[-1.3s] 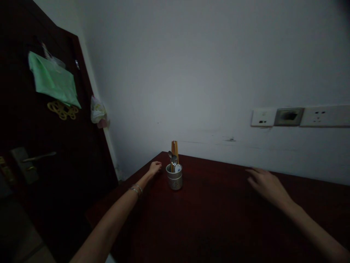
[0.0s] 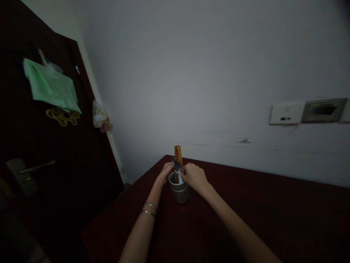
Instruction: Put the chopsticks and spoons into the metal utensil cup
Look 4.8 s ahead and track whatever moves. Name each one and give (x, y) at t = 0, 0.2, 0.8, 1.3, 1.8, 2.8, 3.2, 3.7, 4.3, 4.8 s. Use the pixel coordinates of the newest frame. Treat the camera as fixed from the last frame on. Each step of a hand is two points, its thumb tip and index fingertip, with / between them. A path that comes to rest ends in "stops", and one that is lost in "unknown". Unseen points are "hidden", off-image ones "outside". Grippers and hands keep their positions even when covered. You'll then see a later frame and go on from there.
white ceramic soup spoon: (181, 179) (182, 178) (181, 166) (203, 169) (202, 179) (201, 182) stops
left hand: (176, 166)/(178, 168) (179, 169)/(180, 169) (180, 167)/(181, 169) (181, 168)/(183, 169) (182, 169)/(184, 170) (182, 169)/(184, 170) (175, 174)/(176, 174) (174, 170)/(174, 170) (174, 169)/(174, 169) (164, 150)/(163, 151)
right hand: (184, 174)/(184, 174) (183, 173)/(185, 173) (188, 157)/(187, 158) (213, 167)/(212, 168) (212, 175)/(212, 177) (184, 165)/(183, 162) (177, 181)/(178, 173) (178, 181)/(177, 174) (177, 181)/(176, 173) (177, 180)/(178, 170)

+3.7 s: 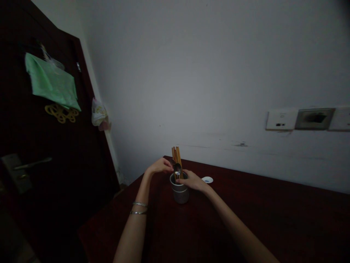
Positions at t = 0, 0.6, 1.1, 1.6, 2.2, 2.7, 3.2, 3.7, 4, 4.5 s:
long metal spoon: hidden hidden (166, 156) (170, 157) (183, 158) (206, 200) (205, 218) (204, 221) stops
left hand: (173, 170)/(173, 171) (174, 169)/(174, 169) (165, 150)/(164, 151) (170, 149)/(168, 150) (181, 147)/(180, 148) (167, 150)/(168, 153) (174, 165)/(177, 165) (170, 165)/(172, 166) (177, 165)/(178, 162) (179, 166)/(179, 164)
right hand: (177, 182)/(176, 174) (177, 181)/(176, 173) (177, 180)/(177, 170) (178, 179)/(178, 169) (181, 163)/(180, 161) (207, 206)/(208, 205) (207, 226)/(206, 217) (206, 231)/(204, 219) (204, 224)/(204, 220) (181, 187)/(187, 164)

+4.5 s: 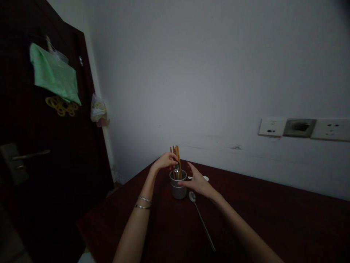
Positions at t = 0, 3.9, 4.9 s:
metal utensil cup: (178, 186) (201, 165) (202, 164)
short metal spoon: (177, 169) (155, 183) (166, 173)
left hand: (179, 164)/(179, 162) (158, 172)/(158, 171) (197, 149)/(196, 151)
right hand: (180, 183)/(187, 162) (197, 163)/(204, 154) (199, 165)/(209, 156)

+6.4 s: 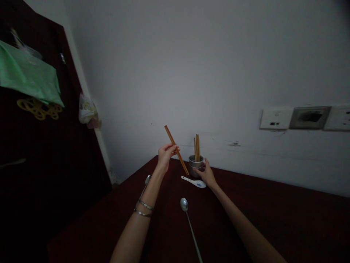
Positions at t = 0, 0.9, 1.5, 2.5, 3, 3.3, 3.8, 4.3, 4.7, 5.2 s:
wooden chopstick: (176, 150) (179, 155) (185, 159) (152, 162) (114, 209) (113, 213) (112, 219) (104, 217) stops
wooden chopstick: (178, 150) (177, 155) (178, 160) (192, 186) (237, 251) outside outside outside outside outside
left hand: (178, 145)/(177, 145) (180, 151)/(178, 151) (185, 153)/(180, 154) (157, 158)/(154, 156) (123, 202)/(120, 193) unknown
right hand: (195, 168)/(205, 158) (195, 157)/(195, 154) (181, 164)/(182, 164) (194, 186)/(194, 185) (232, 230)/(228, 223) (236, 248)/(232, 236) (240, 261)/(231, 245) (262, 259)/(250, 257) outside outside

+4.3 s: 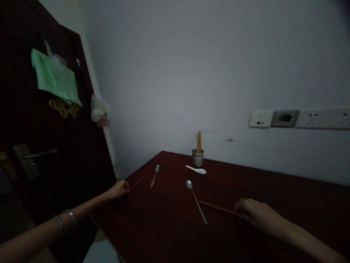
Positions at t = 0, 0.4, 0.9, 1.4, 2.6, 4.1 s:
wooden chopstick: (231, 212) (197, 234) (178, 230) (191, 219) stops
left hand: (128, 191)/(128, 192) (129, 191)/(128, 191) (130, 182)/(129, 183) (161, 155)/(162, 151) (200, 145)/(200, 144) (202, 159)/(201, 158)
right hand: (244, 211)/(236, 213) (212, 236)/(204, 239) (194, 221)/(189, 221) (223, 187)/(221, 182) (224, 185)/(221, 181) (222, 182)/(218, 179)

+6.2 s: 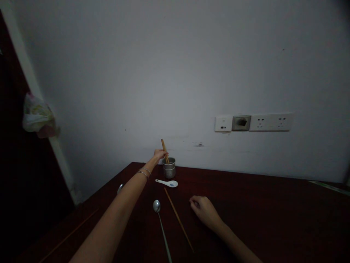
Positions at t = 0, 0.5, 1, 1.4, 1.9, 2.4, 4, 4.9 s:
wooden chopstick: (166, 152) (143, 140) (140, 170) (142, 174) stops
wooden chopstick: (164, 152) (142, 140) (139, 169) (141, 172) (112, 176) (109, 194) (112, 191) (112, 191)
left hand: (168, 152)/(167, 152) (146, 137)/(147, 136) (145, 170)/(147, 170) (147, 172)/(148, 173) (121, 171)/(119, 172) (118, 185)/(117, 183) (138, 189)/(134, 192) (140, 193)/(142, 193)
right hand: (193, 202)/(189, 206) (192, 203)/(189, 206) (192, 203)/(189, 206) (192, 203)/(189, 205) (192, 203)/(189, 205) (192, 204)/(189, 205) (189, 207)/(187, 207) (178, 223)/(175, 218)

